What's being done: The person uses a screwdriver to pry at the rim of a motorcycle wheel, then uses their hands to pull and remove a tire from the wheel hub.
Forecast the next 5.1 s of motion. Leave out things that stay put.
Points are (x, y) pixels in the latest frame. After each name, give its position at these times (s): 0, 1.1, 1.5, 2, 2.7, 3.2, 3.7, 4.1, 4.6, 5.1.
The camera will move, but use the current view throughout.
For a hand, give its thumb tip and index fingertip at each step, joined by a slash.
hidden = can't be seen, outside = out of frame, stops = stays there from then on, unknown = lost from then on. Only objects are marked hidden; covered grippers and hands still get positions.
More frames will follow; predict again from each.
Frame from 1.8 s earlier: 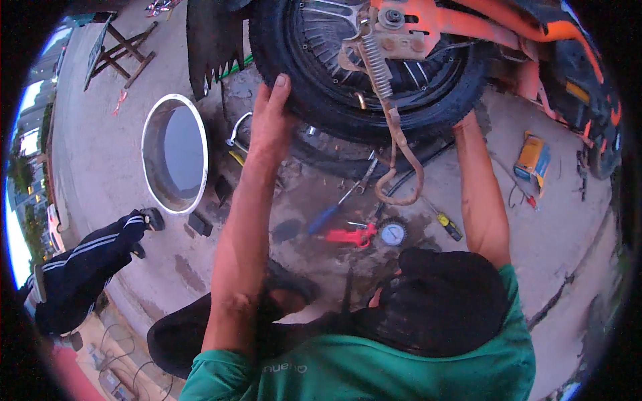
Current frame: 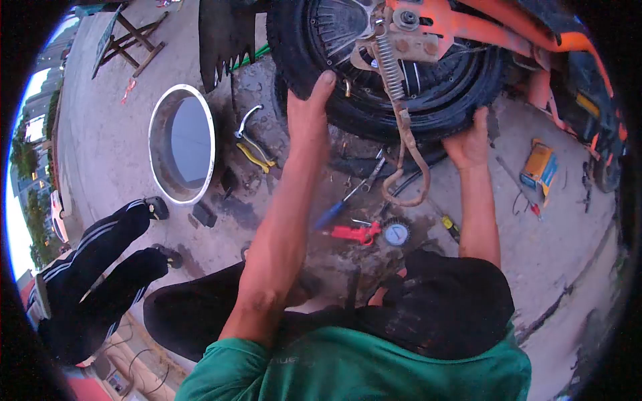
motorcycle wheel with black tire: (386, 58) (382, 60) (385, 67) (388, 53) (374, 59) (383, 55) (383, 50) (372, 52) (372, 51) (381, 46)
left hand: (324, 78)/(320, 69) (321, 77)/(314, 55) (321, 80)/(312, 60) (313, 69)/(306, 52) (311, 73)/(299, 54) (315, 63)/(297, 52) (313, 56)/(302, 49) (301, 57)/(288, 47) (292, 32)/(287, 29) (308, 52)/(302, 41)
right hand: (483, 107)/(455, 84) (465, 97)/(468, 90) (477, 91)/(477, 87) (484, 78)/(483, 82) (492, 72)/(495, 77) (490, 81)/(481, 86) (488, 60)/(503, 68) (485, 71)/(492, 74) (487, 89)/(479, 91) (485, 83)/(491, 94)

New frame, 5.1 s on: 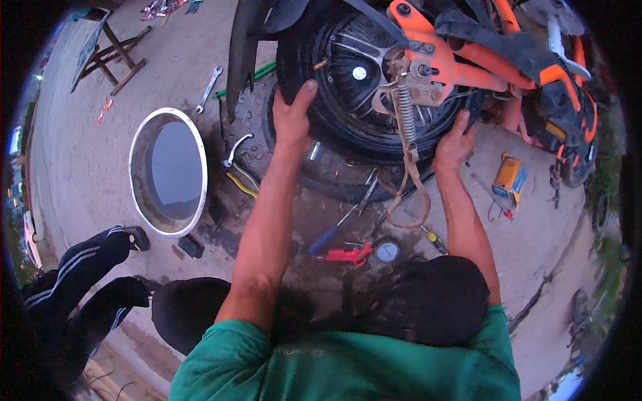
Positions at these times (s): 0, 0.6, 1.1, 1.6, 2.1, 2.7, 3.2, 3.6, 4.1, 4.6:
motorcycle wheel with black tire: (373, 78) (370, 75) (363, 84) (372, 79) (370, 77) (362, 89) (356, 105) (365, 90) (371, 93) (363, 96)
left hand: (309, 83)/(299, 71) (313, 81)/(300, 71) (295, 99)/(293, 88) (311, 99)/(296, 85) (319, 109)/(302, 95) (321, 67)/(291, 66) (307, 85)/(283, 71) (314, 85)/(293, 76) (334, 112)/(312, 102) (337, 133)/(325, 117)
right hand: (464, 110)/(465, 117) (465, 96)/(477, 94) (468, 105)/(473, 83) (470, 85)/(477, 81) (471, 92)/(464, 97) (472, 107)/(470, 91) (468, 123)/(472, 113) (474, 95)/(485, 88) (466, 110)/(454, 106) (469, 95)/(459, 95)

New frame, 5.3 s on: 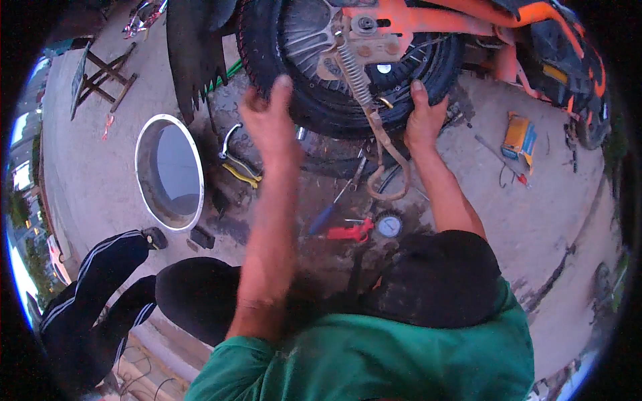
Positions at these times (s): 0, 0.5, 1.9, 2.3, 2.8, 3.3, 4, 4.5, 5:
motorcycle wheel with black tire: (351, 55) (348, 54) (339, 49) (352, 47) (353, 47) (359, 62) (361, 52) (351, 44) (359, 53)
left hand: (286, 79)/(257, 89) (293, 78)/(270, 73) (293, 71)/(275, 69) (285, 33)/(262, 41) (294, 61)/(266, 64) (294, 79)/(265, 85) (302, 79)/(277, 85) (293, 74)/(278, 78) (319, 92)/(300, 95)
right hand: (413, 82)/(431, 76) (430, 59)/(437, 59) (451, 39)/(452, 54) (453, 35)/(459, 39) (462, 52)/(469, 63) (452, 72)/(461, 72) (452, 56)/(458, 52) (439, 52)/(454, 54) (462, 55)/(468, 61)

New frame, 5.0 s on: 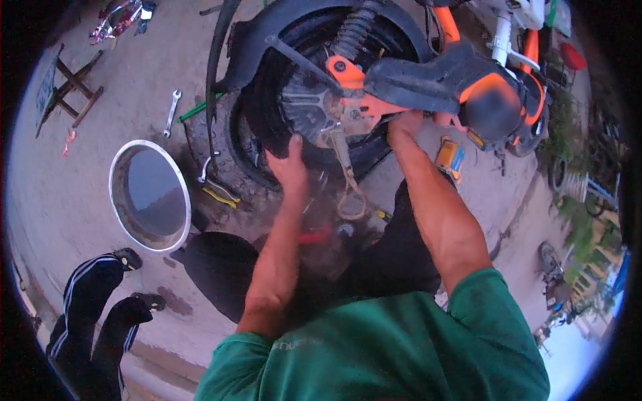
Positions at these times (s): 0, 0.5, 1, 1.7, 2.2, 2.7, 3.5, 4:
motorcycle wheel with black tire: (326, 98) (324, 97) (320, 96) (317, 92) (326, 96) (318, 100) (315, 108) (325, 107)
left hand: (296, 135)/(275, 132) (281, 98)/(243, 94) (273, 85)/(246, 81) (271, 81)/(243, 73) (286, 126)/(255, 124) (276, 110)/(244, 104) (275, 98)/(243, 84) (283, 100)/(254, 84)
right hand: (407, 100)/(411, 101) (391, 104)/(398, 95) (391, 100)/(396, 93) (393, 99)/(391, 101) (357, 144)/(343, 154) (418, 100)/(399, 108) (407, 126)/(389, 130) (416, 110)/(410, 114)

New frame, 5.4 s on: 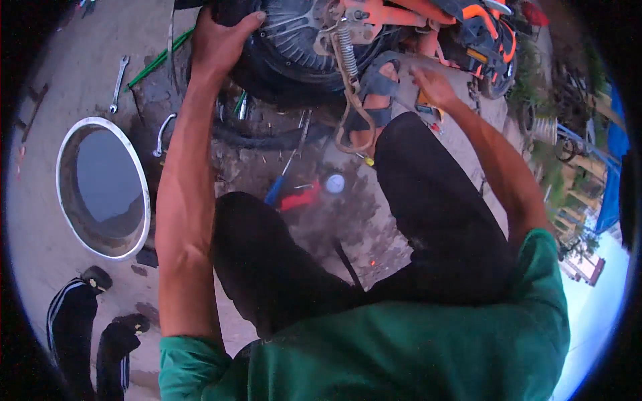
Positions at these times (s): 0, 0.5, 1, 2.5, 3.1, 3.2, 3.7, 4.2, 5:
motorcycle wheel with black tire: (306, 38) (308, 34) (310, 27) (307, 26) (317, 30) (292, 17) (303, 26) (302, 20) (307, 18)
yellow and black handled screwdriver: (368, 160) hidden hidden (333, 12) (357, 18) (308, 15) (298, 19) (296, 23) (287, 18)
left hand: (258, 16)/(220, 3) (258, 17)/(220, 2) (269, 18)/outside (269, 15)/outside (269, 16)/outside (251, 22)/(227, 3) (252, 17)/outside (258, 16)/outside (267, 23)/outside
right hand: (408, 69)/(411, 70) (399, 155)/(403, 148) (396, 147)/(398, 143) (349, 20)/(348, 2) (352, 25)/(353, 16) (333, 30)/(330, 26) (305, 28)/(318, 20) (301, 30)/(321, 19) (285, 31)/(309, 19)

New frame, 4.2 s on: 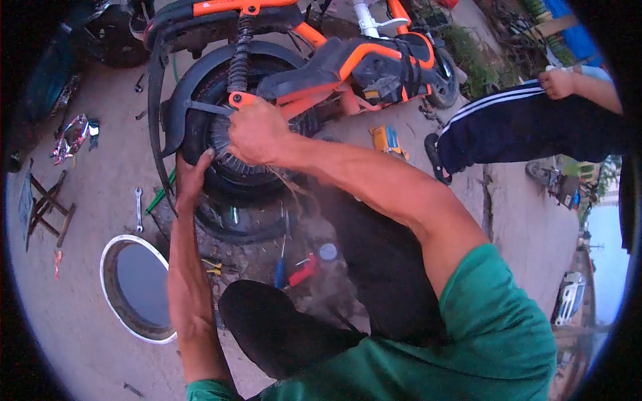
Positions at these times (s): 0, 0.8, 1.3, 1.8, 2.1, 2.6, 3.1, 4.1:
motorcycle wheel with black tire: (241, 138) (243, 136) (247, 141) (242, 139) (242, 140) (251, 134) (259, 133) (245, 137)
yellow and black handled screwdriver: (228, 150) (225, 149) (236, 147) (228, 180) (220, 173) (222, 181) (219, 200) (218, 193)
left hand: (209, 150)/(190, 138) (217, 152)/(193, 134) (221, 150)/(193, 133) (215, 152)/(192, 134) (213, 154)/(192, 134) (221, 153)/(197, 138) (225, 152)/(199, 134) (217, 152)/(194, 141)
right hand: (236, 151)/(246, 137) (227, 156)/(240, 140) (240, 154)/(254, 135) (207, 175)/(214, 179) (224, 182)/(233, 184) (222, 192)/(228, 196) (207, 224)/(218, 222) (212, 197)/(218, 204)

